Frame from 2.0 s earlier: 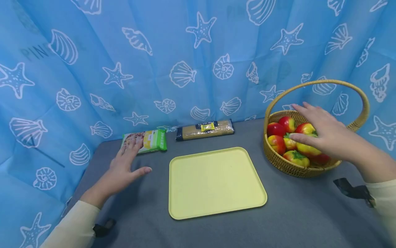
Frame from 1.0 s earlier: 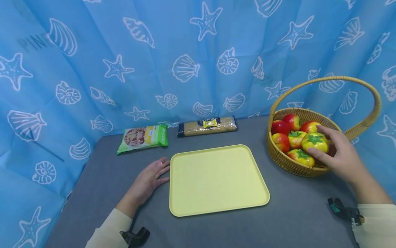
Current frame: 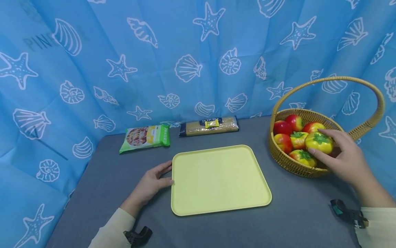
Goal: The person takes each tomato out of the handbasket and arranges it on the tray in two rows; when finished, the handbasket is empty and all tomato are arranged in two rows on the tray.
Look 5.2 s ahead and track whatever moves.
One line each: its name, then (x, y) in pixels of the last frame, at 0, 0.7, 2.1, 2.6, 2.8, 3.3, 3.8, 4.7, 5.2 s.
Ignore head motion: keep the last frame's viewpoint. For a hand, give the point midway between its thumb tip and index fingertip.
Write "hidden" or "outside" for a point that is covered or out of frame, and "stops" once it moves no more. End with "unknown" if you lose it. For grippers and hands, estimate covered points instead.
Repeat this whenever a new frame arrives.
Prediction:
yellow-red tomato: (319, 143) (289, 147) (215, 157) (196, 157) (191, 156) (185, 156) stops
right hand: (318, 141) (289, 146) (214, 158) (195, 157) (190, 156) (184, 156) (183, 158) (184, 154) (196, 144)

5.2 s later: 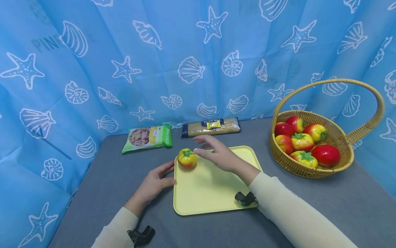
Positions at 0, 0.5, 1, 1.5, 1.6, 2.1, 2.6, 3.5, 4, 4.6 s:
right hand: (198, 145) (218, 141) (246, 136) (273, 130) (278, 128) (303, 119) (310, 119) (290, 135) (290, 138) (285, 145)

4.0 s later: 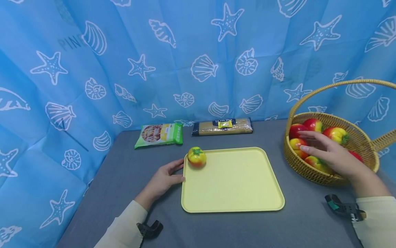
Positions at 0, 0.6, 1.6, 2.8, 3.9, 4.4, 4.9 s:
yellow-red tomato: (298, 147) (299, 147) (303, 144) (285, 137) (236, 143) (225, 144) (219, 153)
right hand: (306, 141) (300, 149) (307, 142) (290, 138) (240, 144) (228, 144) (222, 152)

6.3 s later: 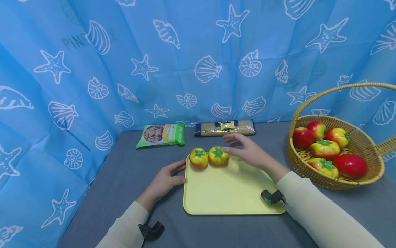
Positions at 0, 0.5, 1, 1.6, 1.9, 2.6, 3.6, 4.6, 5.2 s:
yellow-red tomato: (325, 149) (325, 149) (325, 149) (325, 149) (325, 149) (325, 149) (324, 148) (324, 145) (331, 133)
right hand: (228, 144) (241, 138) (269, 137) (312, 127) (327, 122) (347, 123) (323, 139) (324, 142) (332, 130)

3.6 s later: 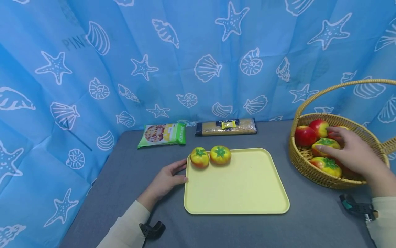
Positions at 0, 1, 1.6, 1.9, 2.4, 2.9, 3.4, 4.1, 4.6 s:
yellow-red tomato: (327, 147) (327, 145) (334, 132) (330, 130) (312, 133) (282, 144) (261, 154) (248, 151) (244, 154)
right hand: (326, 138) (327, 141) (336, 129) (331, 127) (313, 130) (282, 145) (260, 154) (248, 151) (244, 154)

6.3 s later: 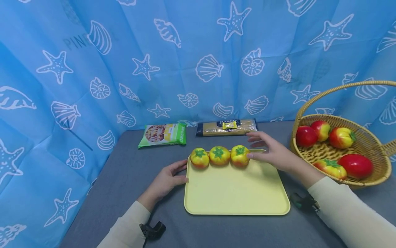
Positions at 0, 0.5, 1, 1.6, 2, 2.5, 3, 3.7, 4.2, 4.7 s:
yellow-red tomato: (331, 169) (331, 169) (331, 169) (331, 169) (331, 169) (331, 169) (319, 163) (319, 163) (322, 157) (323, 150)
right hand: (252, 144) (268, 139) (305, 136) (335, 139) (329, 142) (324, 148) (319, 154) (315, 161) (320, 154) (322, 149)

